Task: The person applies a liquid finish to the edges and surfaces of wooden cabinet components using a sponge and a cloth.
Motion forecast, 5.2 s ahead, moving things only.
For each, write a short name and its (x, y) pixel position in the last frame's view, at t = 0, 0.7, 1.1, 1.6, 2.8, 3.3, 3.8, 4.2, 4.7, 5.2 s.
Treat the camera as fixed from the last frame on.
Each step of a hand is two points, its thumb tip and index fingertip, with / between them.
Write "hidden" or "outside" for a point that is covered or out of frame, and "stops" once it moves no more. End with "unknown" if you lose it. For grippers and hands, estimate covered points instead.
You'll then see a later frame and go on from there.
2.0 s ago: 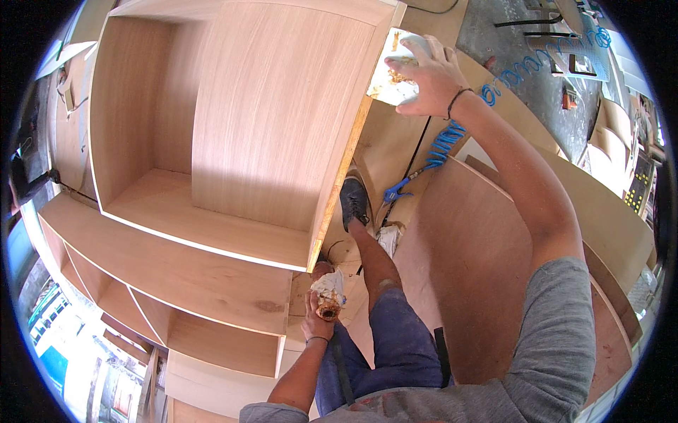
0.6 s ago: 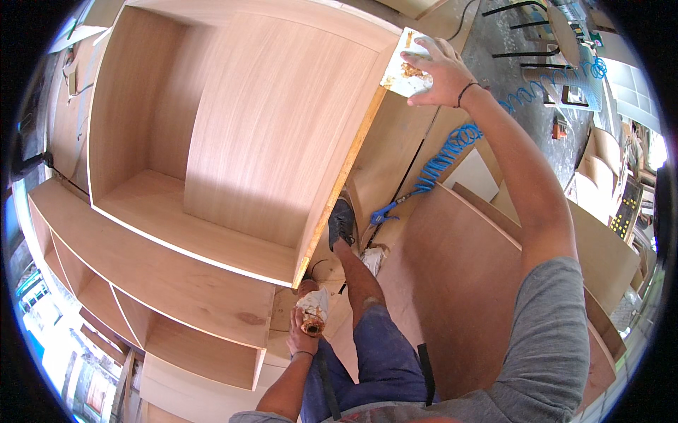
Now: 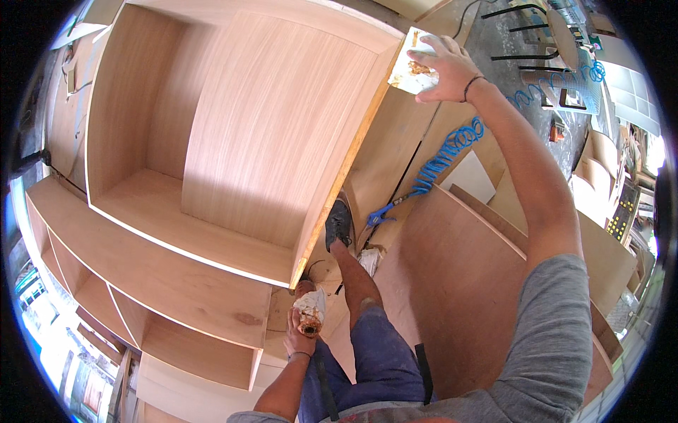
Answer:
white glue-stained plastic spreader: (416, 63) (413, 68) (409, 77) (420, 80) (419, 250) (422, 396) outside (281, 358) (285, 269) (284, 274)
cloth-wrapped glue bottle: (308, 309) (309, 311) (308, 310) (306, 310) (292, 315) (233, 347) (188, 297) (156, 290) (150, 258) (147, 255)
left hand: (317, 333)/(295, 309) (318, 335)/(296, 311) (317, 333)/(294, 310) (316, 332)/(292, 310) (301, 329)/(273, 313) (243, 360)/(209, 345) (189, 320)/(168, 285) (150, 309)/(145, 271) (135, 271)/(146, 247) (131, 266)/(143, 243)
right hand: (424, 96)/(411, 54) (421, 102)/(409, 59) (417, 110)/(405, 67) (429, 114)/(417, 72) (491, 255)/(406, 211) (489, 393)/(433, 373) outside/(440, 409) (258, 367)/(299, 342) (255, 271)/(290, 263) (255, 279)/(288, 267)

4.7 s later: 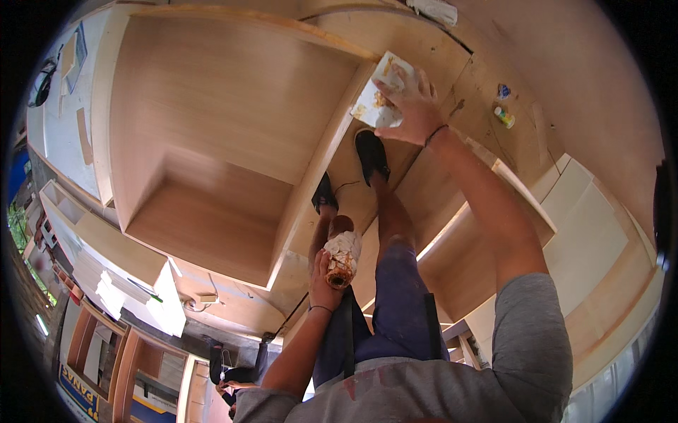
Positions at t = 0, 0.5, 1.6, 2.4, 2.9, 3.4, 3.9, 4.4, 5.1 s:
white glue-stained plastic spreader: (385, 92) (392, 95) (383, 106) (384, 109) (371, 128) (373, 127) (375, 132) (378, 146) (356, 146)
left hand: (347, 278)/(327, 253) (340, 280)/(322, 254) (341, 280)/(321, 254) (339, 281)/(320, 253) (338, 282)/(319, 254) (335, 281)/(317, 252) (333, 280)/(314, 253) (332, 279)/(315, 252) (338, 284)/(320, 258)
right hand: (382, 131)/(375, 83) (392, 134)/(383, 88) (382, 145)/(372, 98) (381, 146)/(374, 105) (371, 164)/(359, 125) (374, 165)/(362, 126) (372, 169)/(364, 130) (371, 183)/(366, 143) (357, 185)/(347, 147)

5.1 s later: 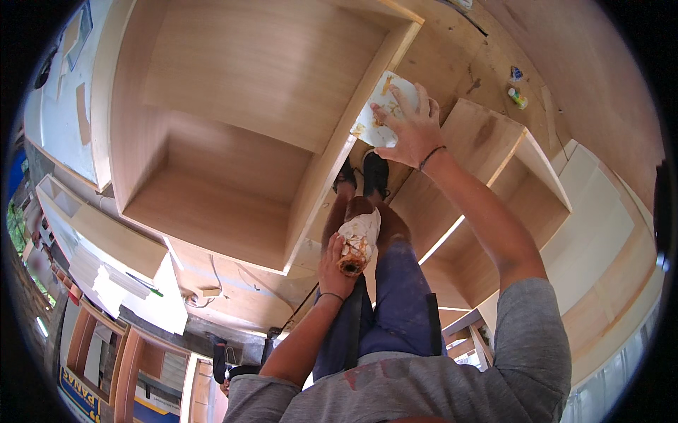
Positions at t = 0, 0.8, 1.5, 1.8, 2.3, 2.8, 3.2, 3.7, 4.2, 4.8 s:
white glue-stained plastic spreader: (385, 110) (417, 155) outside outside outside outside outside outside outside outside
cloth-wrapped glue bottle: (358, 238) (345, 246) outside outside outside outside outside outside outside (266, 378)
left hand: (360, 265)/(341, 236) (355, 265)/(326, 244) outside outside outside outside outside outside outside (283, 384)/(248, 369)
right hand: (385, 151)/(375, 110) (408, 188)/(413, 140) outside outside outside outside outside outside outside outside

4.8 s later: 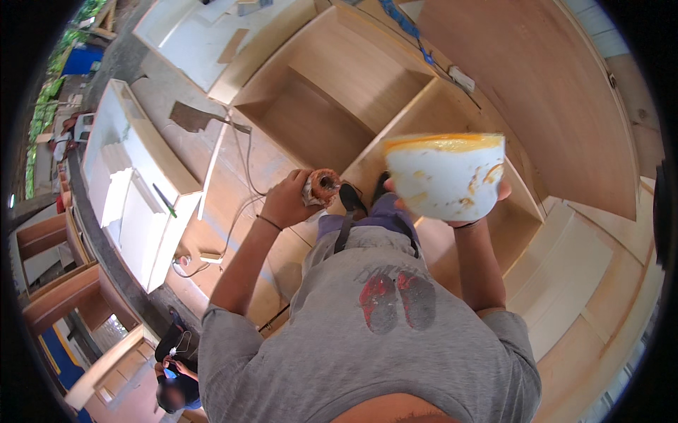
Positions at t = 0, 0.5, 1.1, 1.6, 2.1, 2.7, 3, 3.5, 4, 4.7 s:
white glue-stained plastic spreader: (445, 174) (412, 142) (406, 127) (406, 125) (410, 125) (407, 122) (410, 132) (397, 140) (399, 139) (383, 153)
cloth-wrapped glue bottle: (317, 190) (358, 228) (354, 226) (355, 226) (355, 226) (359, 226) (355, 237) (350, 237) stops
left hand: (324, 206)/(312, 172) (358, 245)/(347, 221) (356, 245)/(346, 222) (357, 246)/(348, 224) (357, 247)/(347, 223) (361, 245)/(353, 222) (354, 255)/(350, 233) (350, 256)/(343, 233) (347, 255)/(340, 233) (344, 256)/(338, 233)
right hand: (510, 186)/(433, 142) (404, 159)/(414, 133) (399, 144)/(401, 122) (403, 143)/(403, 122) (407, 143)/(407, 123) (405, 140)/(404, 121) (405, 150)/(406, 129) (393, 159)/(394, 138) (396, 157)/(395, 137) (378, 172)/(377, 149)

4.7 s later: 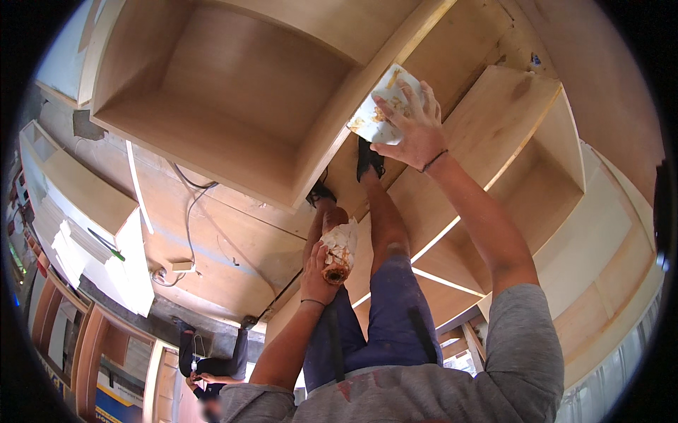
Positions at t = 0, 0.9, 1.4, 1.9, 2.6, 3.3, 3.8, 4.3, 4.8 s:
white glue-stained plastic spreader: (385, 106) (390, 132) (368, 141) (374, 136) (342, 166) (350, 164) (330, 185) (335, 180) (327, 195)
cloth-wrapped glue bottle: (338, 247) (332, 250) (331, 251) (329, 251) (309, 267) (304, 270) stops
left hand: (341, 275)/(324, 245) (336, 278)/(318, 249) (335, 278)/(315, 250) (332, 280)/(314, 250) (316, 293)/(296, 270) (310, 295)/(292, 271) stops
right hand: (378, 144)/(374, 100) (385, 174)/(382, 128) (361, 178)/(358, 138) (367, 176)/(364, 132) (337, 199)/(330, 161) (346, 200)/(340, 160) (324, 216)/(318, 180) (331, 216)/(328, 179) (323, 226)/(319, 192)

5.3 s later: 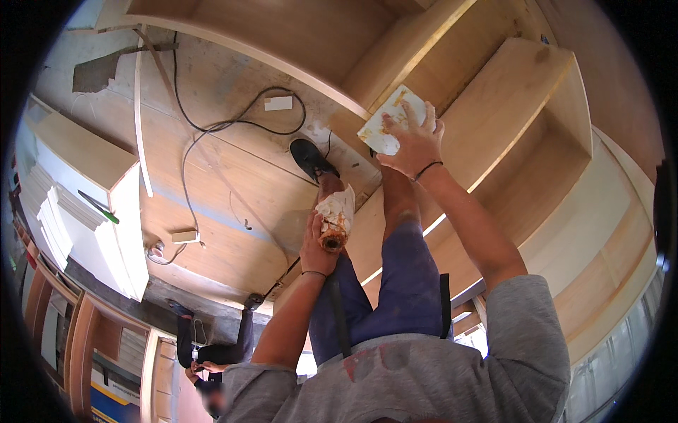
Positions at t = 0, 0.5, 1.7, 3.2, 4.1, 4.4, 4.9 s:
white glue-stained plastic spreader: (393, 122) (419, 161) (326, 136) (345, 126) (284, 216) (296, 268) outside
cloth-wrapped glue bottle: (335, 215) (282, 226) (179, 139) (163, 115) (137, 108) (51, 113) hidden
left hand: (340, 243)/(319, 214) (289, 251)/(260, 229) (162, 172)/(163, 126) (137, 144)/(153, 104) (123, 137)/(125, 86) unknown
right hand: (386, 159)/(388, 120) (447, 167)/(410, 142) (284, 138)/(342, 129) (306, 128)/(353, 121) (261, 220)/(302, 220) (304, 290)/(317, 235) outside

